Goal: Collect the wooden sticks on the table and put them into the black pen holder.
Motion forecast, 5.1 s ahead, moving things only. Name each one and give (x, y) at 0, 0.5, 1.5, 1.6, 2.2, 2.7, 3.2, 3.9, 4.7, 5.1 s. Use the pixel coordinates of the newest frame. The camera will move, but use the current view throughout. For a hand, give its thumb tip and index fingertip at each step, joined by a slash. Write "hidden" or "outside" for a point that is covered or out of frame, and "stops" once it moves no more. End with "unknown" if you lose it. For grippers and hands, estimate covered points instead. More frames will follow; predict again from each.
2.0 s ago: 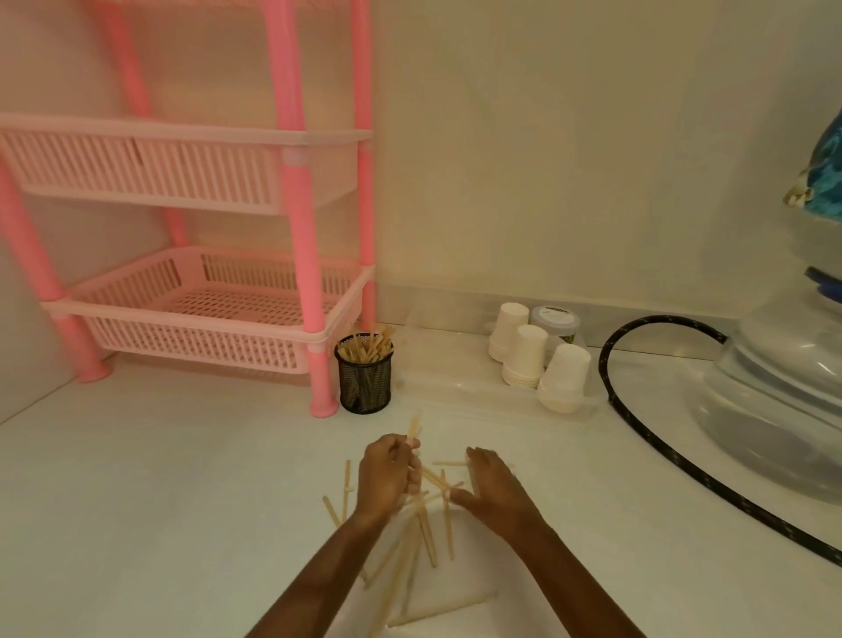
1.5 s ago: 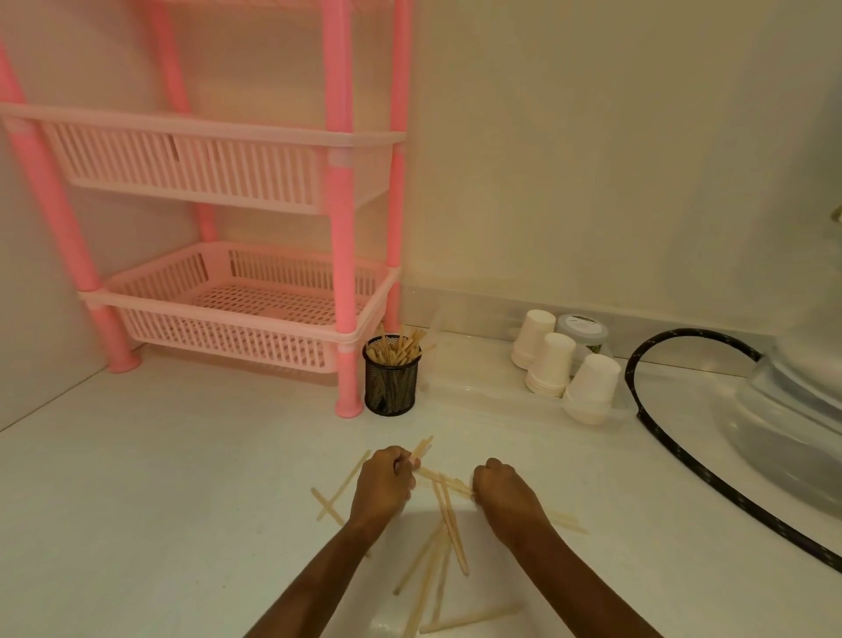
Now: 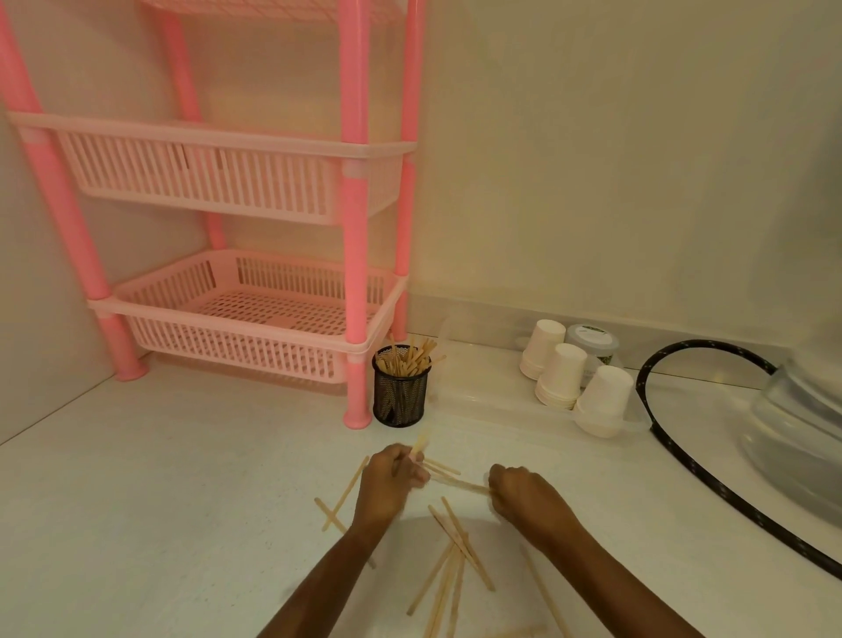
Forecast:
bunch of wooden sticks: (412, 455) (385, 296) (393, 343) (391, 340) (399, 346) hidden hidden hidden hidden hidden
bunch of wooden sticks: (476, 488) (478, 323) (413, 300) (406, 309) (411, 351) (400, 344) (407, 348) hidden hidden hidden
bunch of wooden sticks: (551, 534) (551, 534) (551, 534) (551, 534) (551, 534) (551, 534) (551, 534) (551, 534) (541, 568) (544, 575)
left hand: (407, 454)/(422, 460) (384, 296)/(394, 291) (388, 332)/(397, 327) (387, 334)/(394, 330) (382, 316)/(384, 303) (381, 349)/(391, 343) (371, 376)/(378, 366) (413, 461)/(428, 433) (404, 484)/(408, 473) (461, 514)/(452, 520)
right hand: (498, 489)/(502, 502) (473, 327)/(470, 332) (410, 308)/(405, 304) (404, 313)/(401, 312) (416, 353)/(408, 350) (388, 322)/(390, 321) (407, 320)/(408, 321) (473, 391)/(468, 389) (547, 555)/(554, 576) (555, 561)/(540, 556)

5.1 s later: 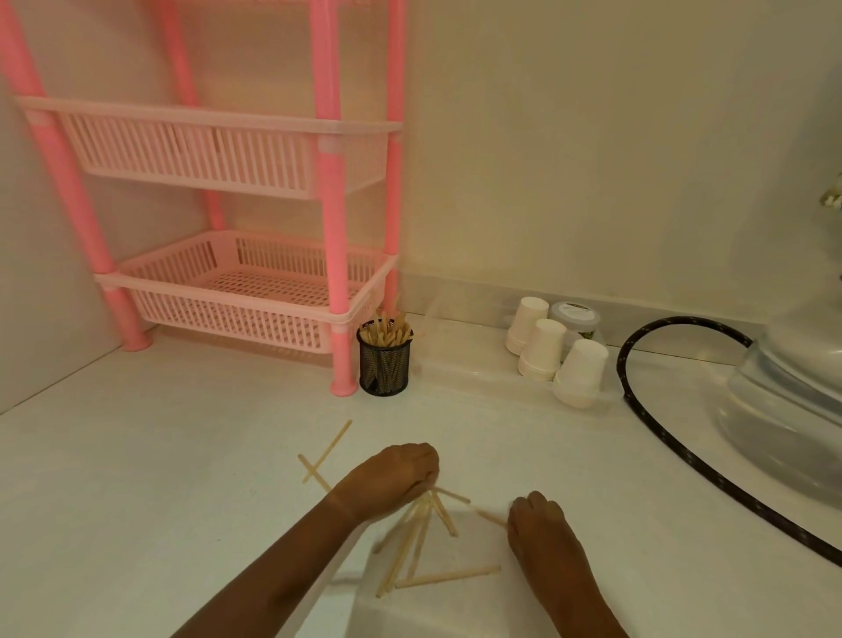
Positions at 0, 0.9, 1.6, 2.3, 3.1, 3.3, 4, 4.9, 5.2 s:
bunch of wooden sticks: (413, 533) (424, 527) (427, 485) (423, 425) (381, 372) (353, 349) (375, 303) stops
bunch of wooden sticks: (501, 522) (467, 531) (513, 523) (503, 502) (508, 488) (509, 485) (436, 308) (401, 327) hidden
left hand: (431, 470)/(424, 477) (419, 506)/(443, 487) (418, 470)/(420, 466) (406, 425)/(411, 435) (379, 382)/(388, 381) (355, 349)/(362, 347) (373, 302)/(382, 295) (368, 314)/(375, 314) (377, 312)/(385, 310)
right hand: (515, 512)/(503, 509) (464, 546)/(470, 510) (533, 516)/(526, 517) (534, 507)/(523, 510) unknown

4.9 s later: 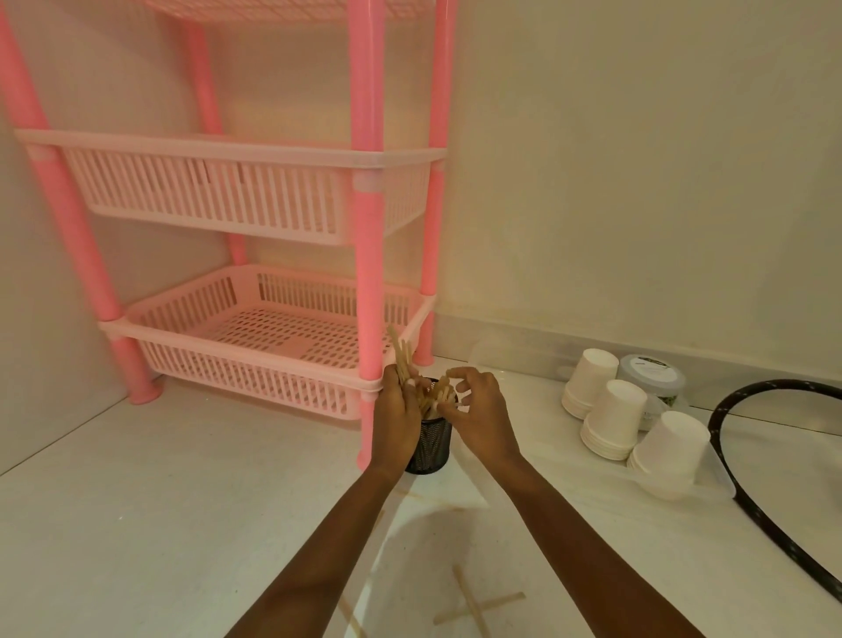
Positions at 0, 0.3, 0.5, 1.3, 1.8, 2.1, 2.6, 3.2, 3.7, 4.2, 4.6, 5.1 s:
bunch of wooden sticks: (474, 608) (474, 608) (474, 608) (474, 608) (468, 602) (475, 607) (479, 601) (470, 589) (470, 587) (472, 565) stops
bunch of wooden sticks: (351, 612) (351, 612) (351, 612) (351, 612) (351, 612) (351, 612) (351, 612) (351, 612) (351, 612) (342, 617) (373, 588) (394, 565)
left hand: (405, 378)/(415, 380) (417, 378)/(426, 374) (424, 388)/(416, 361) (413, 458)/(440, 414) (432, 496)/(437, 489) (415, 585)/(416, 552) (415, 592)/(414, 557) (426, 607)/(420, 572) (425, 553)/(419, 522) (302, 551)/(311, 538) (347, 530)/(350, 521) (375, 525)/(384, 513)
right hand: (437, 401)/(444, 373) (429, 360)/(427, 326) (414, 367)/(396, 341) (498, 459)/(486, 435) (463, 612)/(471, 569) (499, 587)/(482, 574) (518, 588)/(485, 569) outside (546, 587)/outside (505, 568)/(492, 550) (497, 579)/(497, 559) outside/(507, 636)

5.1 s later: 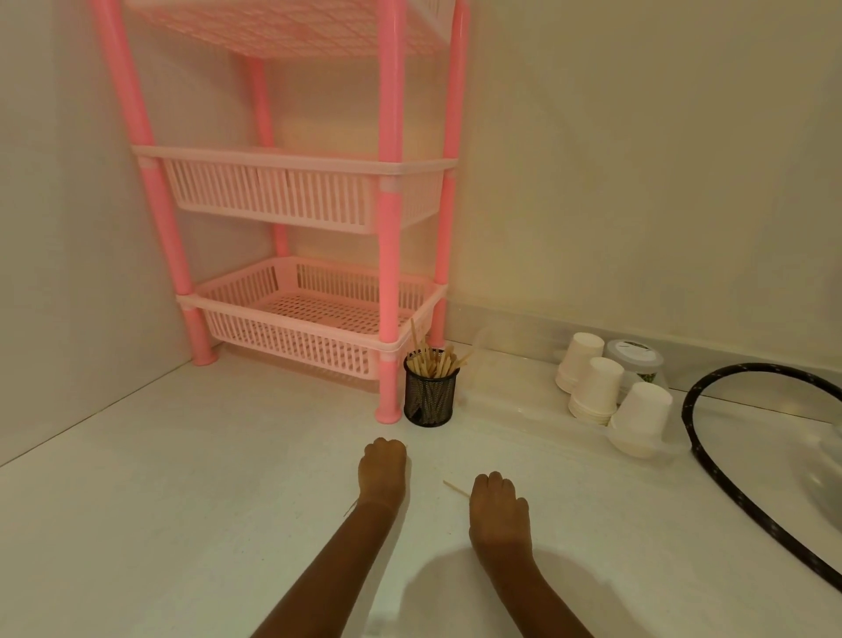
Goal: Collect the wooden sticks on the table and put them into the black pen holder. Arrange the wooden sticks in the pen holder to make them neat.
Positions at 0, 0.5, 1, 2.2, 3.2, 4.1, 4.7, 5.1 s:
black mesh pen holder: (430, 391) (430, 391) (430, 391) (430, 391) (429, 387) (483, 467) (548, 550) (549, 565)
bunch of wooden sticks: (464, 492) (458, 474) (446, 429) (447, 343) hidden hidden hidden hidden
bunch of wooden sticks: (399, 468) (414, 450) (436, 404) (418, 344) hidden hidden hidden hidden
left hand: (388, 457)/(396, 451) (419, 432)/(426, 428) (441, 398)/(457, 396) (420, 382)/(430, 373) (441, 410)/(438, 380) (468, 451)/(480, 442) (541, 542)/(534, 494) (572, 441)/(584, 424)
right hand: (497, 554)/(486, 538) (460, 462)/(451, 470) (448, 421)/(443, 425) (440, 354)/(442, 352) (438, 374)/(437, 346) (481, 492)/(518, 442) (515, 574)/(569, 505) (594, 487)/(615, 454)

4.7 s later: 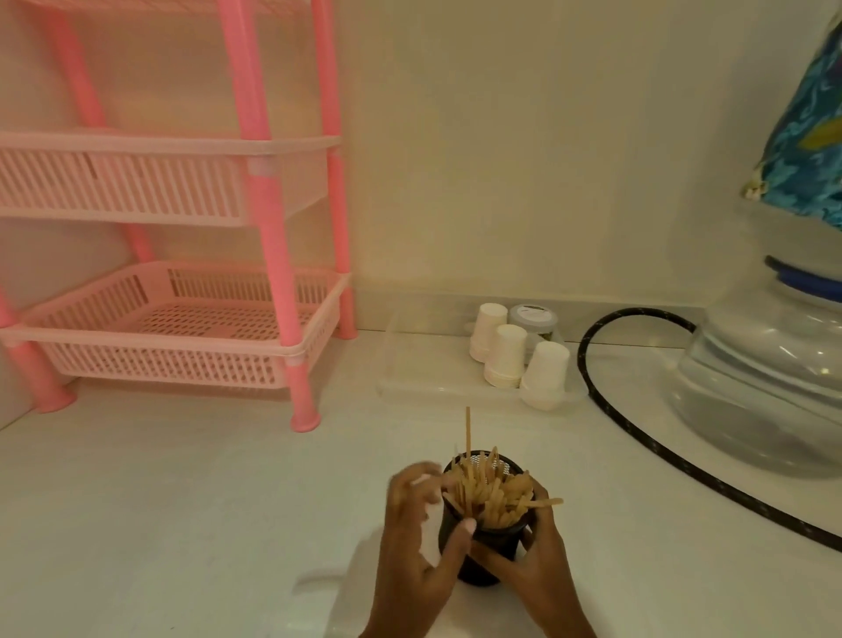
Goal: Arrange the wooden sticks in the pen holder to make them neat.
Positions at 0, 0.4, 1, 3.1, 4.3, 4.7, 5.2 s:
left hand: (475, 522)/(462, 476) (491, 415)/(499, 395) (474, 430)/(487, 403) (497, 568)/(465, 487) (482, 528)/(462, 481) (509, 575)/(474, 482) (506, 546)/(473, 456)
right hand: (455, 557)/(496, 475) (516, 456)/(530, 419) (485, 440)/(494, 393) (420, 483)/(440, 464) (431, 481)/(437, 477) (487, 444)/(471, 458) (459, 458)/(446, 415)

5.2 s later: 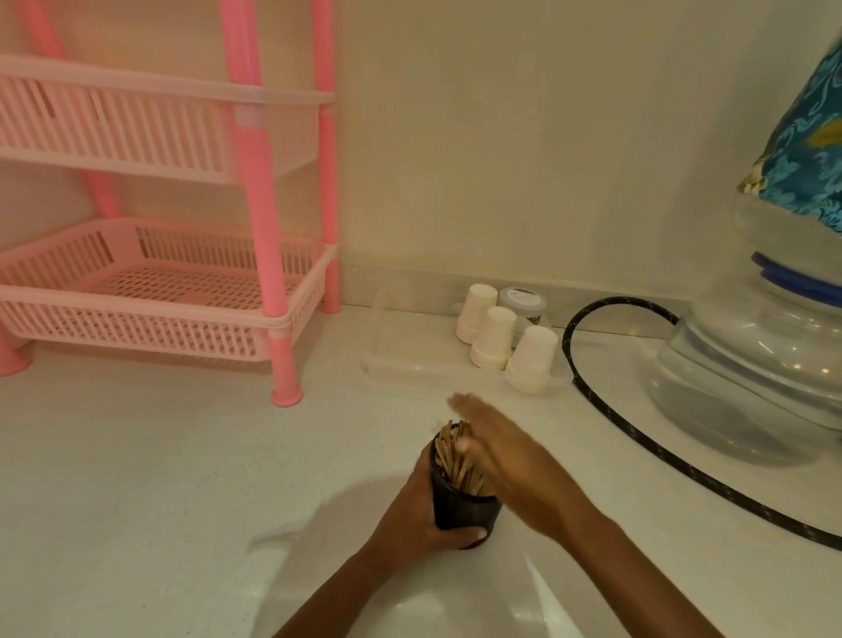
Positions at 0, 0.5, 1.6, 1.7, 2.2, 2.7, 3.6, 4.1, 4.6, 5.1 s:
black mesh pen holder: (466, 497) (463, 482) (460, 480) (461, 479) (462, 483) (484, 485) (454, 483) (456, 479) (488, 444) (467, 457)
left hand: (491, 525)/(462, 436) (486, 503)/(460, 426) (471, 505)/(459, 439) (484, 502)/(460, 425) (487, 511)/(458, 430) (492, 519)/(486, 453) (407, 463)/(408, 427) (388, 502)/(405, 464) stops
right hand: (451, 439)/(438, 396) (454, 483)/(462, 425) (434, 477)/(425, 455) (438, 482)/(436, 430) (445, 440)/(443, 397) (438, 502)/(503, 435) (418, 510)/(482, 437) (427, 493)/(474, 424) (441, 464)/(504, 398) (431, 474)/(493, 407)

